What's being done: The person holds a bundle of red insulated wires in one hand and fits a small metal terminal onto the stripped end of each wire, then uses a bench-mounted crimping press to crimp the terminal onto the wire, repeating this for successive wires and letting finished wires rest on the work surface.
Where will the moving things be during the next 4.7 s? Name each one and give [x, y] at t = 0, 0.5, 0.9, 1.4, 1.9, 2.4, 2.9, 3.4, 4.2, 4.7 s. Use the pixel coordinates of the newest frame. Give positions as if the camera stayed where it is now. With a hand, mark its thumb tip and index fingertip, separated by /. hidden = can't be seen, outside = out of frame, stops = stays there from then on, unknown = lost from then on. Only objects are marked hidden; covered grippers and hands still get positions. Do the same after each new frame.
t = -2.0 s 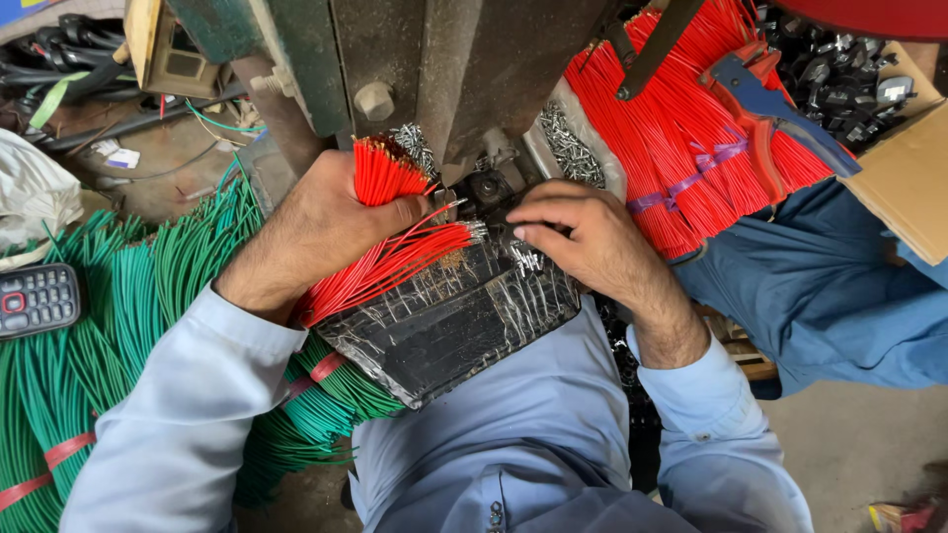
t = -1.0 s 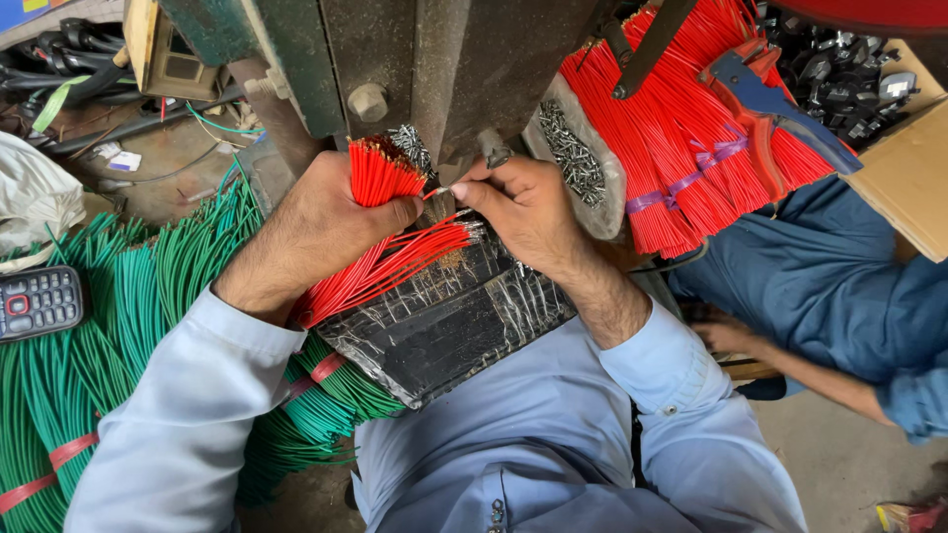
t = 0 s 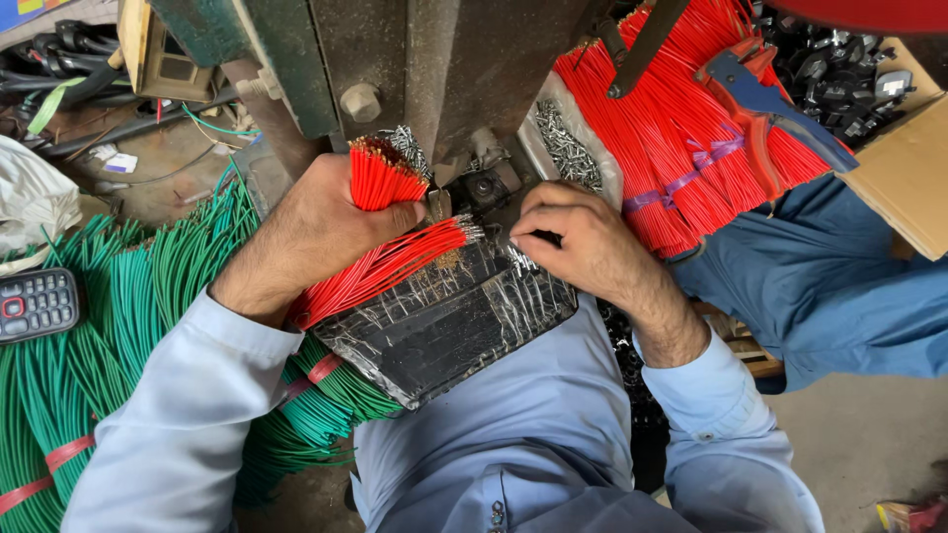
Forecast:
small metal terminal: [512, 240] [516, 217] [519, 199] [446, 190] [445, 193] [444, 196] hidden hidden hidden hidden
small metal terminal: hidden hidden hidden hidden hidden hidden [521, 223] [448, 192] [452, 206] hidden
right hand: [519, 240]/[518, 230] [525, 232]/[526, 223] [532, 197]/[524, 193] [465, 186]/[459, 181] [462, 188]/[460, 185] [514, 235]/[506, 220] [523, 226]/[527, 217] [463, 191]/[459, 188] [507, 219]/[496, 211] [515, 247]/[527, 237]

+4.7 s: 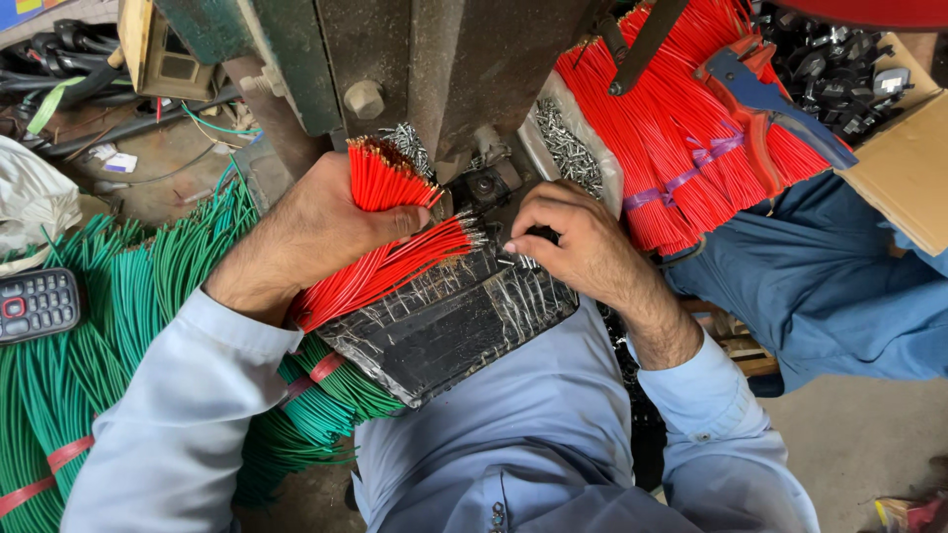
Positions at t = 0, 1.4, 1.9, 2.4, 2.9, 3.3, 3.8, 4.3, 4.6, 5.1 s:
small metal terminal: [505, 249] [441, 189] hidden hidden hidden hidden hidden hidden hidden hidden
small metal terminal: hidden hidden [499, 261] [502, 224] [499, 223] [499, 232] [478, 204] [452, 183] [440, 186] [440, 184]
left hand: [424, 220]/[429, 205] [415, 210]/[412, 206] [419, 213]/[421, 204] [418, 211]/[415, 203] [418, 211]/[417, 205] [421, 213]/[418, 207] [415, 207]/[415, 199] [400, 200]/[400, 196] stops
right hand: [512, 244]/[524, 236] [460, 198]/[455, 192] [506, 263]/[504, 254] [515, 232]/[509, 218] [510, 231]/[504, 216] [504, 236]/[512, 225] [488, 208]/[485, 190] [466, 181]/[462, 175] [456, 186]/[455, 183] [454, 187]/[454, 183]

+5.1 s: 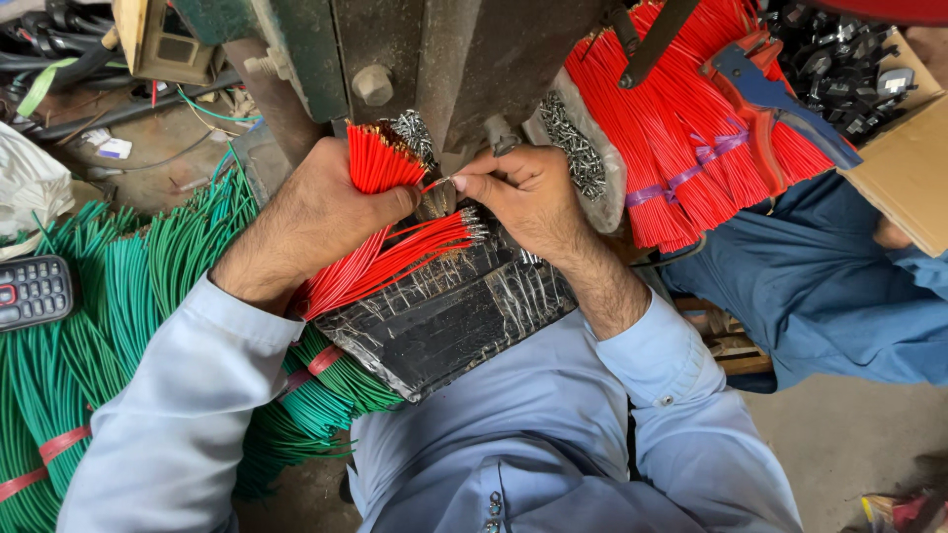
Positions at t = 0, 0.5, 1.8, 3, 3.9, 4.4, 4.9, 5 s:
small metal terminal: [447, 178] [460, 195] hidden hidden hidden hidden hidden hidden
small metal terminal: hidden hidden [529, 224] [446, 178] hidden hidden hidden hidden
right hand: [461, 181]/[461, 177] [550, 229]/[543, 210] [537, 229]/[537, 216] [460, 180]/[460, 174] [536, 274]/[526, 268] [528, 235]/[525, 221] [517, 244]/[516, 235] [518, 241]/[517, 231]

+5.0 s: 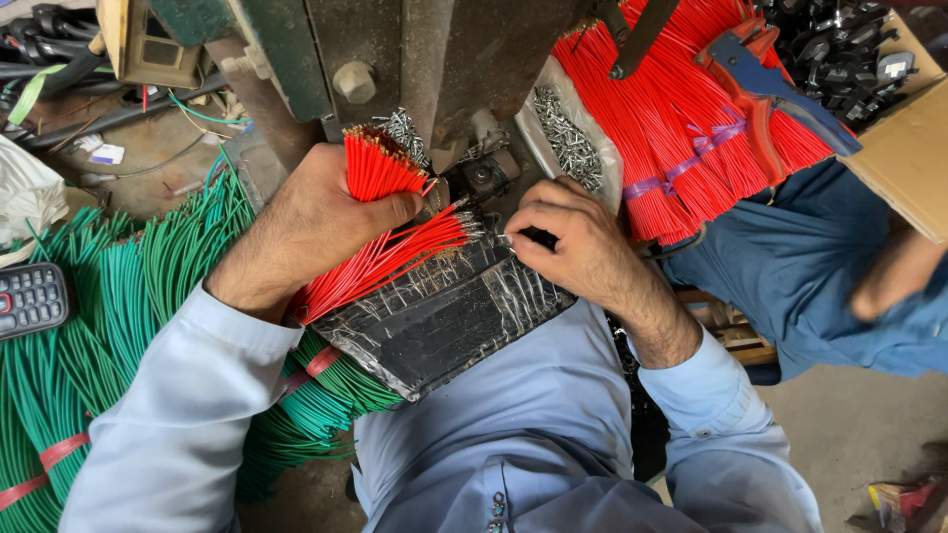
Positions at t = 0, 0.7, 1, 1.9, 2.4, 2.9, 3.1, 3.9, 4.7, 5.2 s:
small metal terminal: [508, 237] [448, 174] [441, 177] [453, 195] hidden hidden hidden hidden hidden hidden
small metal terminal: hidden hidden hidden hidden [523, 220] [516, 188] [508, 191] [440, 178] [456, 198] hidden
right hand: [517, 238]/[516, 228] [466, 177]/[466, 165] [456, 177]/[455, 175] [531, 239]/[519, 223] [526, 215]/[527, 210] [521, 185]/[522, 181] [513, 190]/[513, 184] [456, 177]/[453, 173] [507, 212]/[497, 201] [527, 238]/[525, 228]

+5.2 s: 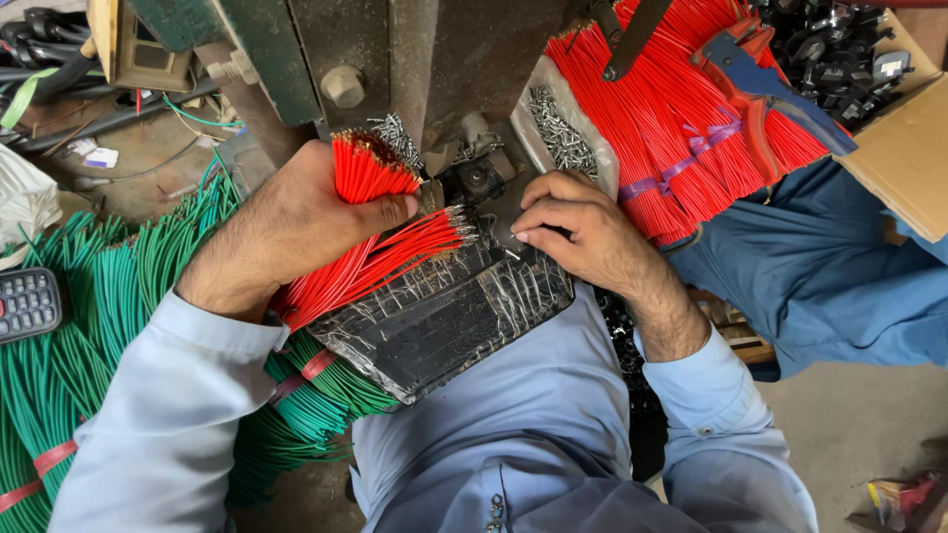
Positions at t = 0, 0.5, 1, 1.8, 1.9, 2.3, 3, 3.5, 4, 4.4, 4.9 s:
small metal terminal: [515, 234] [510, 227] [512, 225] [515, 221] [521, 217] [530, 213] [520, 219] [520, 225] [523, 217] [523, 213] [446, 177]
left hand: [409, 207]/[414, 197] [404, 208]/[406, 194] [409, 210]/[411, 196] [406, 207]/[411, 197] [408, 208]/[410, 197] [402, 208]/[400, 194] [413, 209]/[413, 201] [412, 208]/[409, 202] [416, 206]/[413, 201] [408, 212]/[405, 206] [397, 198]/[395, 200]
right hand: [522, 240]/[520, 229] [519, 232]/[516, 221] [519, 228]/[519, 220] [523, 225]/[524, 215] [525, 222]/[529, 213] [540, 212]/[533, 200] [527, 221]/[527, 213] [523, 225]/[532, 218] [530, 222]/[534, 219] [532, 217]/[528, 206] [468, 181]/[457, 169]

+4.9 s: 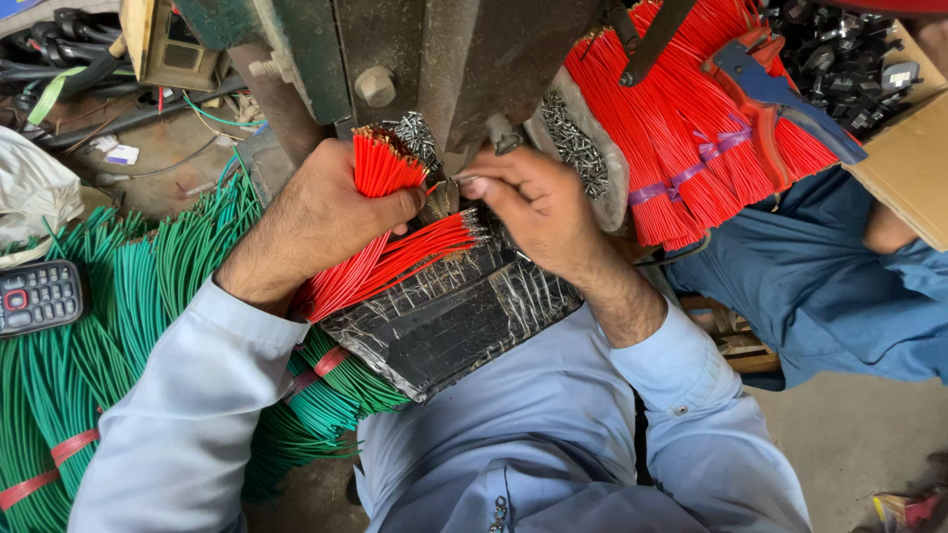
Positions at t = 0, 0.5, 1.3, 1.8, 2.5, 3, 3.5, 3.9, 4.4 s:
small metal terminal: [523, 256] [523, 256] [523, 256] [523, 255] [511, 231] [514, 223] [461, 176] [448, 180] [447, 180]
left hand: [415, 199]/[412, 201] [420, 193]/[415, 191] [431, 194]/[423, 188] [430, 209]/[431, 199] [426, 204]/[425, 200] [432, 204]/[425, 197] [422, 193]/[419, 191] stops
right hand: [484, 183]/[473, 171] [464, 182]/[461, 178] [467, 189]/[461, 182] [535, 270]/[533, 250] [518, 230]/[517, 224] [524, 229]/[524, 218] [483, 177]/[478, 160] [464, 181]/[463, 178] [464, 186]/[459, 178]

